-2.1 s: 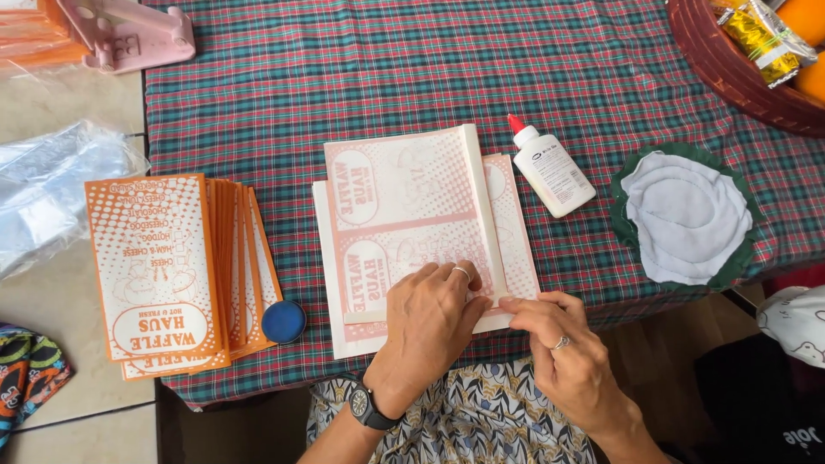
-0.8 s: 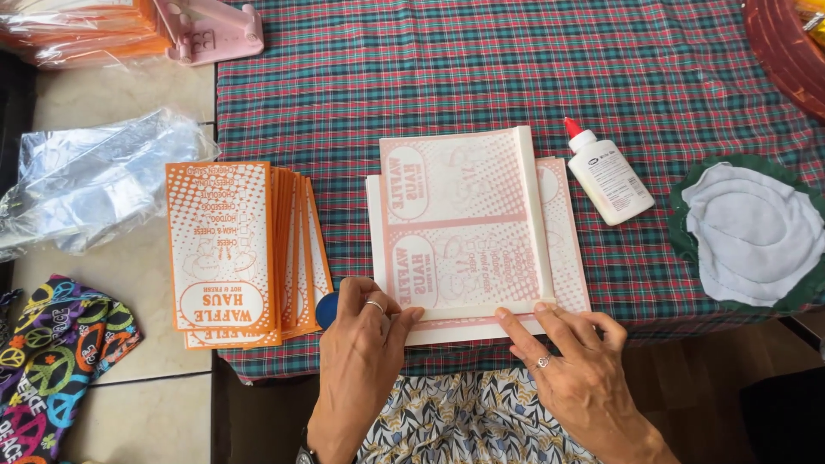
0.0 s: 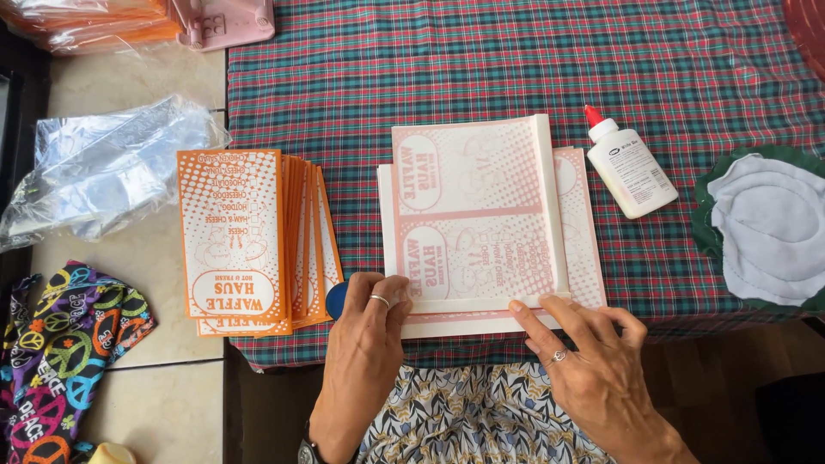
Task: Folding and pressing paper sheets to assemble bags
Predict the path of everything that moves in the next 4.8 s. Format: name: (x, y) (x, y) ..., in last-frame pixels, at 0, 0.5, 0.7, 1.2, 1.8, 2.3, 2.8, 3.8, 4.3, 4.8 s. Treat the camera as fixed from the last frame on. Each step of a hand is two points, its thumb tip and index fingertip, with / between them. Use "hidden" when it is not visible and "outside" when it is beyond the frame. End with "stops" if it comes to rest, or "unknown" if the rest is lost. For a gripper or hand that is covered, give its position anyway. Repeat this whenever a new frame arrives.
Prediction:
left hand: (405, 302)/(403, 282) (423, 304)/(395, 316) (419, 304)/(399, 315) (418, 304)/(399, 310) (400, 319)/(427, 298) (388, 303)/(361, 279) (474, 334)/(477, 300) (513, 329)/(502, 299) (524, 333)/(516, 306) (531, 332)/(524, 303)
right hand: (531, 343)/(516, 308) (534, 341)/(516, 309) (535, 339)/(516, 307) (543, 332)/(515, 307) (525, 336)/(510, 308) (522, 338)/(496, 313) (526, 339)/(499, 312) (581, 338)/(570, 281) (586, 341)/(563, 282) (574, 338)/(545, 287)

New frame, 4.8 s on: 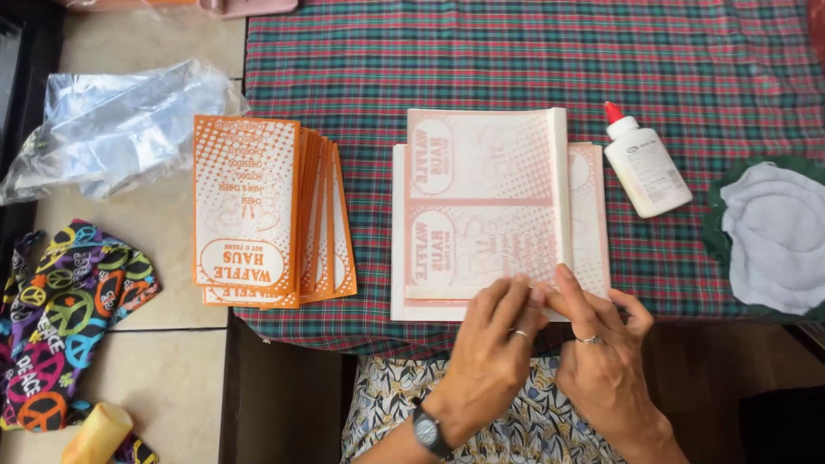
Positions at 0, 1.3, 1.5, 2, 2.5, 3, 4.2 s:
printed Waffle Haus paper bag sheet: (487, 205) (482, 203) (481, 202) (471, 212) (471, 215) (447, 238) (450, 231)
small round blue jar: hidden (588, 297) (587, 293) (610, 282) (553, 122) (623, 219) (628, 221)
left hand: (544, 318)/(539, 289) (499, 332)/(481, 296) (499, 334)/(481, 294) (529, 339)/(522, 317) (538, 325)/(541, 305) (513, 349)/(524, 332) (479, 370)/(487, 337)
right hand: (584, 328)/(562, 274) (567, 308)/(583, 294) (565, 305)/(587, 292) (592, 290)/(606, 274) (533, 132)/(565, 131) (588, 233)/(627, 201) (522, 252)/(514, 247)

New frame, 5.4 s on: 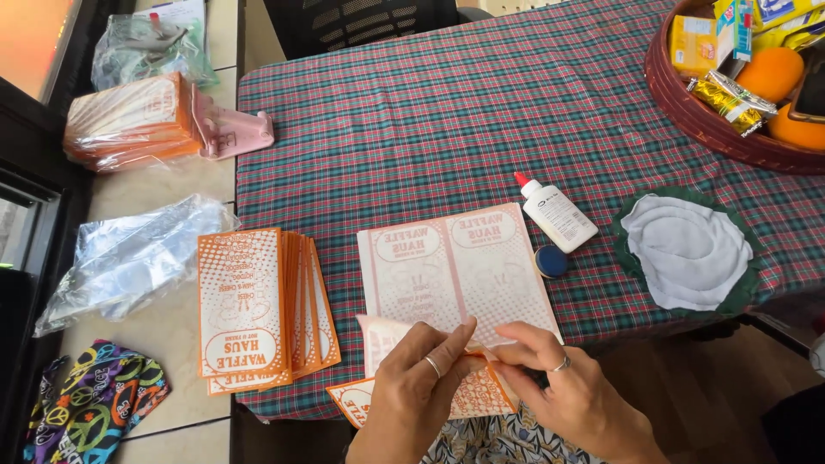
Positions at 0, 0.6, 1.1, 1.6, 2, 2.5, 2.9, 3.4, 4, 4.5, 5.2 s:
printed Waffle Haus paper bag sheet: (419, 376) (452, 378) (451, 400) (461, 405) (466, 404) (465, 343) (457, 272) stops
small round blue jar: (552, 262) (552, 262) (552, 262) (552, 262) (552, 262) (552, 262) (552, 262) (552, 262) (552, 262) (551, 256) (554, 308)
left hand: (477, 363)/(470, 319) (461, 354)/(459, 351) (447, 351)/(442, 348) (457, 375)/(453, 351) (460, 368)/(454, 361) (457, 366)/(471, 359) (435, 353)/(444, 336) (447, 345)/(445, 332) (441, 335)/(446, 324) (443, 338)/(446, 310) (448, 340)/(449, 310)
right hand: (496, 374)/(501, 332) (526, 390)/(509, 371) (527, 405)/(524, 391) (541, 399)/(529, 393) (538, 400)/(533, 399) (547, 362)/(549, 346) (500, 333)/(495, 324) (508, 333)/(491, 325) (504, 336)/(488, 326) (542, 277)/(557, 265) (538, 315)/(544, 292)

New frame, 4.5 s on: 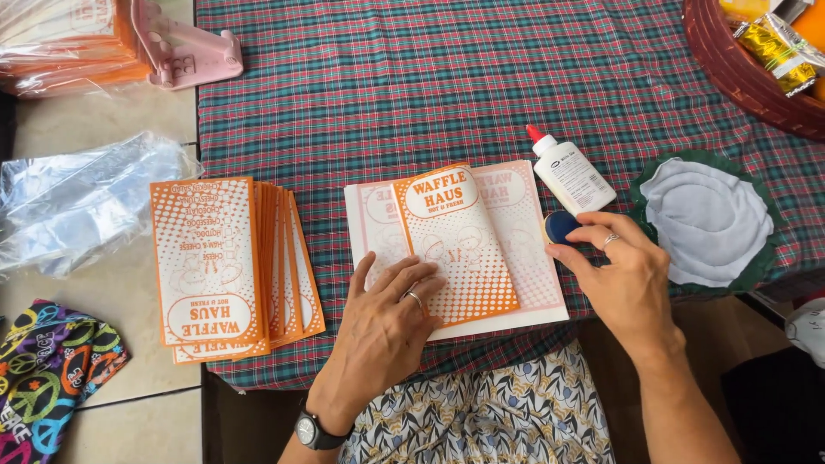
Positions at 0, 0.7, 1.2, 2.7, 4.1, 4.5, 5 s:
printed Waffle Haus paper bag sheet: (455, 245) (459, 246) (453, 243) (461, 242) (450, 300) (222, 262) (215, 258)
small round blue jar: (562, 227) (565, 287) (528, 293) (553, 279) (635, 254) (634, 251) (624, 245)
left hand: (440, 315)/(444, 284) (444, 317)/(447, 284) (431, 310)/(455, 283) (441, 318)/(433, 257) (457, 357)/(459, 348) (159, 233)/(95, 223) (263, 262)/(203, 227)
right hand: (551, 250)/(569, 237) (547, 294)/(556, 268) (513, 312)/(521, 275) (538, 291)/(547, 265) (622, 253)/(639, 246) (616, 252)/(650, 236) (540, 324)/(545, 279)

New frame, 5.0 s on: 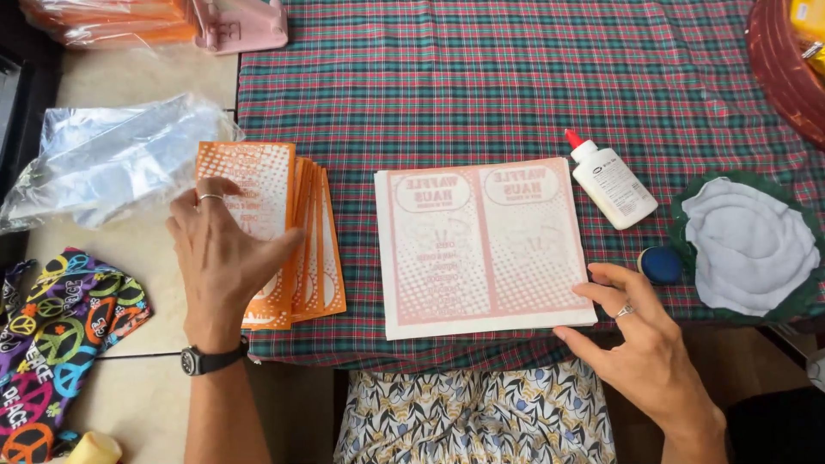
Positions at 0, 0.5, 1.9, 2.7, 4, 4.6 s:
left hand: (291, 239)/(236, 197) (415, 350)/(390, 284) (415, 333)/(407, 312) (435, 324)/(407, 314) (447, 326)/(441, 315) (446, 324)/(439, 317)
right hand: (564, 334)/(576, 288) (570, 336)/(582, 299) (571, 328)/(583, 300) (572, 312)/(580, 302) stops

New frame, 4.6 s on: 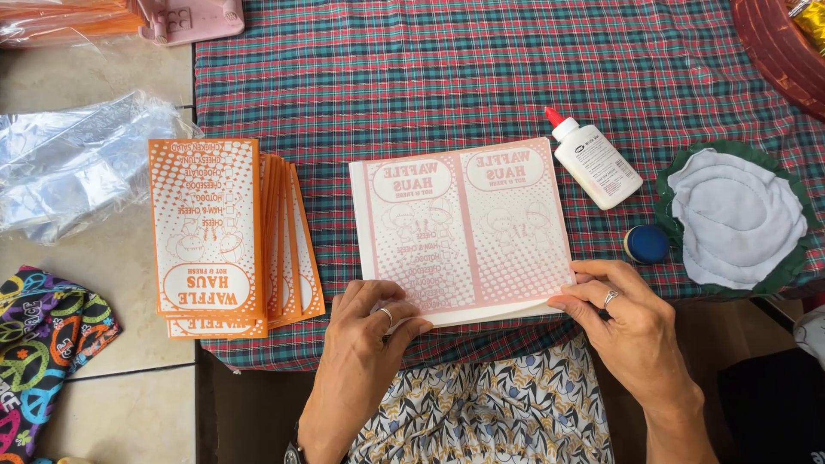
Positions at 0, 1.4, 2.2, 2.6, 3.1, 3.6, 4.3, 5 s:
left hand: (428, 322)/(420, 314) (428, 322)/(421, 313) (434, 335)/(420, 318) (419, 317)/(416, 312) (398, 339)/(394, 326) (398, 332)/(395, 323) (395, 332)/(390, 324) (390, 329)/(386, 316)
right hand: (557, 304)/(563, 291) (506, 327)/(511, 303) (493, 309)/(497, 299) (460, 322)/(464, 311) (465, 316)/(472, 310) (467, 323)/(473, 310) (468, 320)/(471, 306) (467, 313)/(477, 308)

